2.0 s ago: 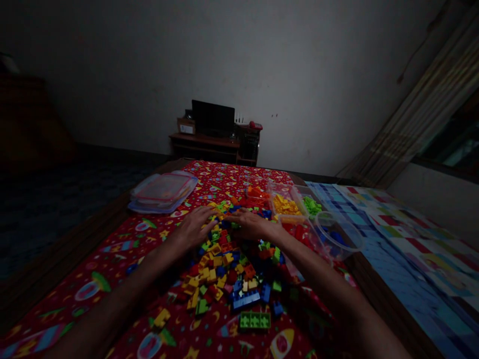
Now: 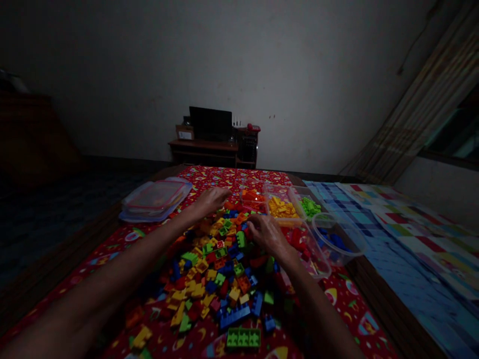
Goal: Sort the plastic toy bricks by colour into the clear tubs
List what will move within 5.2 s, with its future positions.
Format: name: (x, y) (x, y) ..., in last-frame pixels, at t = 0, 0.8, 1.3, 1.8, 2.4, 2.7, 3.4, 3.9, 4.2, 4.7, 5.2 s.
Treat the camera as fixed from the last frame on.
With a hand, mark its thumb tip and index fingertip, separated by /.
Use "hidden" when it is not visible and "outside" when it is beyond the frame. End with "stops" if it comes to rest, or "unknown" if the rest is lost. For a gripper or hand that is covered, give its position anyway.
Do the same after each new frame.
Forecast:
dark orange brick: hidden (245, 216) (241, 226) (252, 217) (260, 198) hidden hidden hidden hidden hidden hidden
small orange brick: hidden hidden hidden hidden hidden hidden hidden (191, 227) (213, 240) (246, 204) (253, 188)
left hand: (227, 202)/(231, 202) (244, 220)/(245, 218) (233, 230)/(244, 213) (214, 221)/(220, 211) (205, 218)/(213, 216) (198, 213)/(205, 212) (179, 248)/(191, 232) (195, 234)/(201, 229) (213, 230)/(217, 233) (181, 238)/(189, 235) (182, 244)/(191, 237)
right hand: (249, 223)/(244, 226) (253, 223)/(250, 226) (247, 234)/(236, 214) (253, 226)/(250, 230) (266, 190)/(263, 191) (257, 191)/(256, 196) (221, 246)/(225, 248) (224, 240)/(220, 242) (211, 249)/(204, 226) (243, 212)/(244, 205) (255, 191)/(250, 185)

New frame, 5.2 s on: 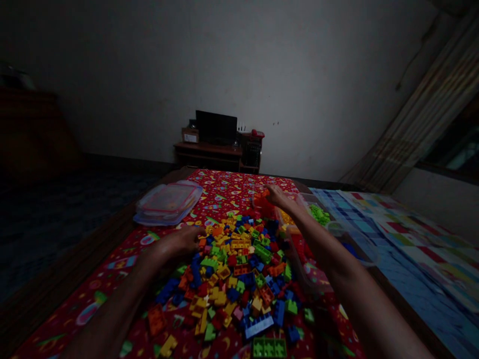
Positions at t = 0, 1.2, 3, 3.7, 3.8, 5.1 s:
left hand: (197, 248)/(205, 240) (207, 245)/(216, 232) (203, 229)/(194, 241) (204, 233)/(210, 218) (209, 232)/(214, 218) (218, 218)/(223, 210)
right hand: (268, 196)/(262, 191) (259, 235)/(251, 231) (213, 253)/(214, 249) (221, 232)/(218, 227) (223, 229)/(220, 225) (267, 185)/(267, 184)

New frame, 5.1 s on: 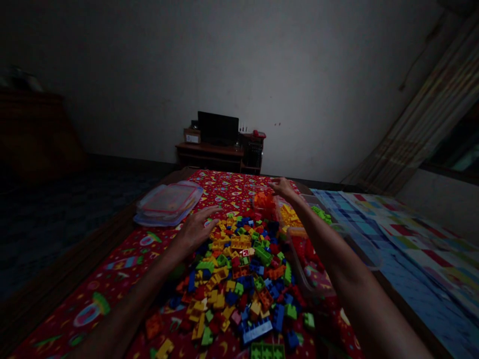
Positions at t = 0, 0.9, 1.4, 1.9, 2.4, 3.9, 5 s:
pile of mixed toy bricks: (236, 279) (232, 276) (247, 286) stops
bunch of orange bricks: hidden hidden hidden (205, 303) (221, 270) (212, 257) (249, 241)
left hand: (218, 220)/(223, 212) (188, 313)/(180, 268) (234, 242)/(233, 229) (212, 242)/(215, 237) (224, 276)/(227, 258) (225, 254)/(222, 252) (249, 224)/(255, 230)
right hand: (267, 186)/(268, 185) (258, 250)/(249, 252) (259, 252)/(250, 251) (263, 254)/(252, 254) (260, 264)/(246, 257) (261, 263)/(248, 255) (264, 244)/(257, 232)

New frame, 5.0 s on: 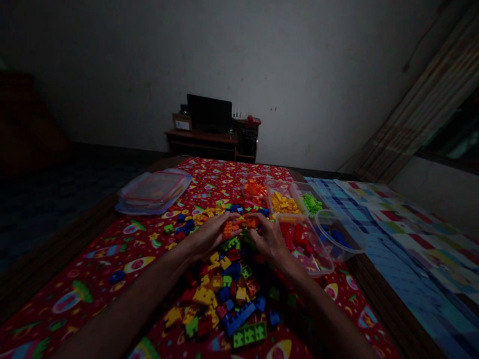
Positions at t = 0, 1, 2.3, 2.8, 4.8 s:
bunch of orange bricks: (233, 228) (239, 234) (253, 189) hidden hidden
wide orange brick: hidden hidden (258, 252) hidden (267, 173)
left hand: (234, 212)/(240, 217) (244, 223)/(243, 212) (214, 206)/(216, 199) (211, 245)/(219, 228) (224, 222)/(232, 217)
right hand: (250, 231)/(243, 219) (250, 225)/(244, 223) (260, 190)/(258, 189) (256, 263)/(252, 250) (259, 176)/(261, 175)

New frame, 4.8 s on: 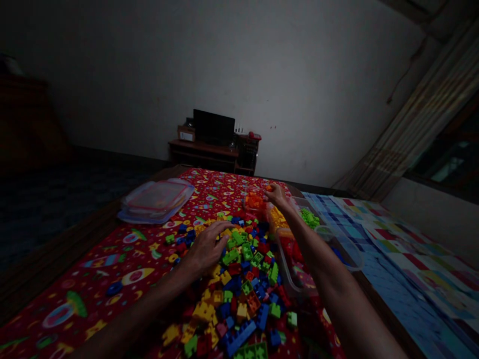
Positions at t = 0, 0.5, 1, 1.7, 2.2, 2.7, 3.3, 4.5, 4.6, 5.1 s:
lime green brick: hidden hidden hidden hidden hidden hidden (244, 239) (245, 236) (245, 237) (270, 221)
left hand: (228, 234)/(235, 229) (209, 221)/(215, 218) unknown

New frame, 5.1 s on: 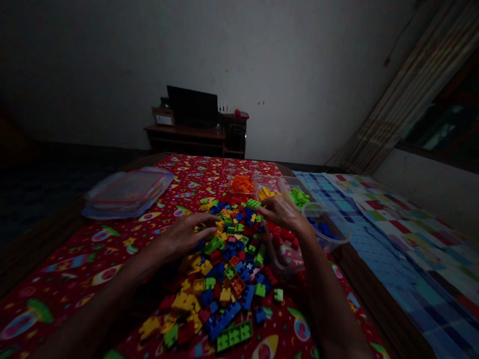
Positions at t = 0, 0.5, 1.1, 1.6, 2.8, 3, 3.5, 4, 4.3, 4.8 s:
lime green brick: (254, 204) (295, 195) hidden hidden hidden hidden hidden hidden hidden hidden
small lime green brick: hidden (220, 243) (226, 228) (284, 191) hidden hidden hidden hidden hidden hidden
lime green brick: hidden hidden hidden hidden hidden hidden (220, 245) (223, 233) (225, 229) (269, 198)
left hand: (219, 230)/(221, 225) (217, 243)/(221, 237) (228, 232)/(224, 226) unknown
right hand: (256, 208)/(265, 218) (294, 189)/(295, 197) (230, 238)/(232, 239) (284, 194)/(287, 202) (223, 250)/(226, 247) (224, 248)/(226, 247) (243, 222)/(244, 230) (299, 191)/(299, 187) (236, 227)/(233, 220) (272, 202)/(275, 204)

